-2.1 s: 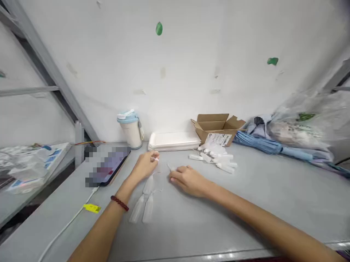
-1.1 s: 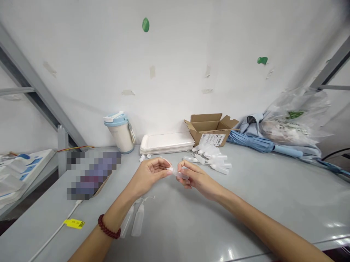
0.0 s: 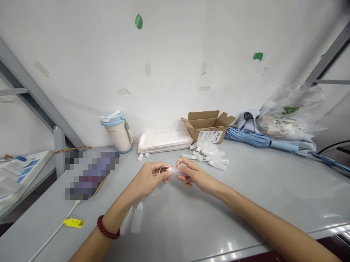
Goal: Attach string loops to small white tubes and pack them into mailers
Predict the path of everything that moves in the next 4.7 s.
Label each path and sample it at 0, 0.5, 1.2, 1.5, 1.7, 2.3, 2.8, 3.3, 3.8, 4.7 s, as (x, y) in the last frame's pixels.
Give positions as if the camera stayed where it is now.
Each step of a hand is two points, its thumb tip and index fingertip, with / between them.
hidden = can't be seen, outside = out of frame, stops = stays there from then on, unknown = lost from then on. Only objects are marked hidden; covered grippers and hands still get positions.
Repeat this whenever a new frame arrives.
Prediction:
small translucent tube: (178, 171) (178, 171) (176, 169) (175, 168) (175, 169) (178, 170) (213, 142) (214, 143) (199, 150) hidden
small translucent tube: (136, 194) (136, 194) (136, 194) (136, 194) (136, 194) (136, 194) (136, 194) (136, 194) (136, 194) (170, 167)
small white cap: (139, 159) (139, 159) (139, 159) (139, 159) (139, 159) (139, 159) (139, 159) (142, 161) (146, 163) (151, 163)
left hand: (174, 171)/(175, 174) (174, 171)/(174, 179) (172, 171)/(172, 173) (171, 166)/(169, 181) (170, 164)/(171, 179) (172, 169)/(168, 182) (138, 159)/(141, 155) (142, 162)/(145, 159) (150, 162)/(149, 161) (158, 162)/(158, 162)
right hand: (178, 164)/(179, 168) (178, 164)/(182, 168) (178, 164)/(176, 171) (179, 169)/(173, 167) (183, 169)/(172, 165) (178, 166)/(175, 171) (209, 139)/(205, 135) (212, 141)/(207, 139) (196, 149)/(191, 147) (174, 174)/(168, 175)

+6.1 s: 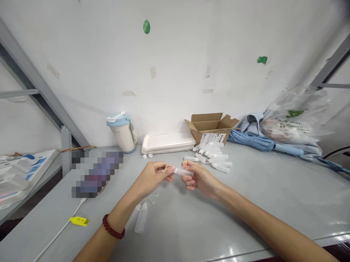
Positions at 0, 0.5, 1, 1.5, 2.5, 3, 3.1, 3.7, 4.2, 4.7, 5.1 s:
small translucent tube: (184, 172) (184, 173) (184, 173) (182, 168) (183, 171) (182, 172) (181, 174) (184, 174) (184, 175) (209, 149) (213, 147)
left hand: (176, 168)/(176, 175) (177, 171)/(174, 183) (178, 171)/(175, 183) (177, 169)/(177, 178) (178, 171)/(174, 185) (178, 171)/(176, 183) (178, 169)/(177, 184) (182, 170)/(181, 189) (181, 176)/(175, 189) (142, 159)/(146, 154) (146, 161)/(151, 159)
right hand: (185, 167)/(186, 169) (184, 167)/(185, 170) (184, 165)/(186, 170) (183, 168)/(179, 167) (183, 167)/(183, 174) (184, 165)/(189, 175) (184, 167)/(184, 173) (185, 168)/(187, 175) (183, 169)/(194, 177) (205, 146)/(201, 142) (212, 147)/(207, 143)

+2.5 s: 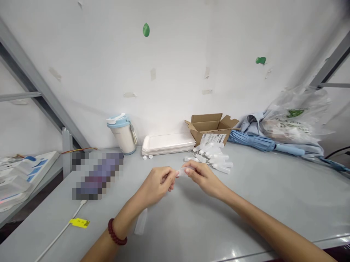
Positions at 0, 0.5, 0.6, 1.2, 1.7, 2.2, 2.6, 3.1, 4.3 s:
small translucent tube: (183, 172) (182, 173) (181, 175) (184, 175) (184, 176) (209, 150) (213, 147) (206, 154) hidden
small translucent tube: (141, 222) (141, 222) (141, 222) (141, 222) (141, 222) (141, 222) (141, 222) (141, 222) (163, 199)
small white cap: (145, 157) (145, 157) (145, 157) (145, 157) (145, 157) (145, 157) (147, 162) (148, 164) (149, 166)
left hand: (177, 172)/(174, 186) (177, 172)/(176, 184) (178, 170)/(177, 185) (182, 171)/(181, 190) (181, 177)/(175, 190) (142, 161)/(146, 155) (146, 162)/(151, 160) (148, 164)/(152, 162) (159, 166)/(159, 167)
right hand: (183, 168)/(183, 175) (184, 166)/(189, 175) (184, 167)/(184, 174) (184, 168)/(187, 176) (182, 170)/(194, 178) (205, 147)/(201, 142) (212, 148)/(206, 144) (204, 155)/(198, 155) (164, 216)/(165, 213)

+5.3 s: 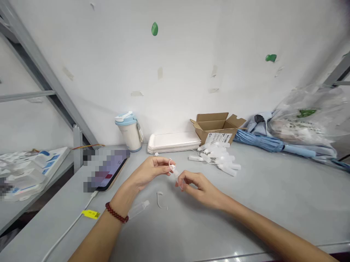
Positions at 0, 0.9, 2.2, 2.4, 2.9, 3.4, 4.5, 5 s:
small translucent tube: (178, 177) (188, 173) (190, 169) (190, 171) (192, 169) (206, 151) hidden hidden
small translucent tube: (139, 209) (139, 209) (139, 209) (139, 209) (139, 209) (139, 209) (187, 172) (185, 173)
tube tip with thin string loop: (159, 199) (159, 199) (159, 199) (159, 199) (159, 199) (159, 199) (166, 191) (179, 161)
small white cap: (173, 168) (179, 168) (183, 167) (184, 170) (187, 168) hidden hidden hidden
left hand: (174, 168)/(175, 166) (181, 168)/(182, 172) (184, 168)/(184, 172) (184, 166)/(180, 181) (186, 169)/(183, 181) (162, 160)/(164, 159) (167, 188)/(166, 191) (184, 165)/(184, 170)
right hand: (184, 184)/(181, 188) (188, 168)/(189, 170) (191, 163)/(193, 168) (191, 164)/(194, 170) (192, 160)/(195, 167) (200, 152)/(201, 154) (184, 174)/(181, 171) (184, 176)/(181, 170)

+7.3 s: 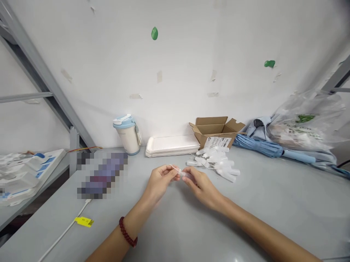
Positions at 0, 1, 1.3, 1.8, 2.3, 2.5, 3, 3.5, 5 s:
small translucent tube: (185, 175) (187, 181) (189, 180) (191, 181) (189, 176) (190, 177) (187, 177) (188, 176) (188, 174)
tube tip with thin string loop: (177, 169) hidden hidden hidden (190, 164) (185, 164) (174, 165) hidden hidden
small white cap: (180, 172) (184, 179) (185, 178) (184, 178) (183, 174) (183, 175) (182, 176) (184, 175) (184, 174)
left hand: (179, 170)/(180, 171) (185, 175)/(182, 186) (187, 180)/(189, 180) (186, 177)/(184, 187) (185, 176)/(187, 178) (186, 176)/(187, 180) (182, 170)/(179, 186) (186, 177)/(186, 184) (184, 171)/(182, 185)
right hand: (184, 177)/(182, 176) (185, 172)/(188, 177) (185, 170)/(188, 176) (188, 171)/(187, 176) (187, 173)/(189, 174) (187, 177)/(187, 176) (185, 179)/(185, 171) (187, 176)/(188, 175) (188, 172)/(186, 180)

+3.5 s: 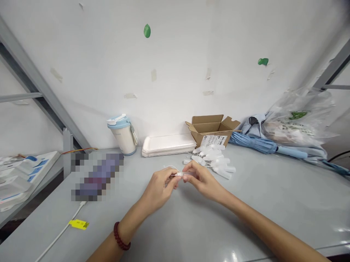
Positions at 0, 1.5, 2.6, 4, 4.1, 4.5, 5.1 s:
small translucent tube: (185, 175) (184, 173) (188, 166) (187, 167) (187, 167) (187, 168) (186, 172)
small white cap: (179, 174) (179, 173) (182, 166) (182, 167) (182, 168) (182, 168) (180, 172)
left hand: (182, 176)/(182, 182) (180, 170)/(178, 184) (174, 170)/(175, 174) (174, 169)/(175, 174) (175, 169)/(176, 175) (174, 169)/(176, 175) (178, 173)/(177, 179)
right hand: (183, 175)/(184, 174) (184, 171)/(182, 179) (188, 167)/(183, 165) (189, 169)/(183, 166) (189, 169)/(183, 167) (189, 170)/(183, 167) (188, 173)/(181, 171)

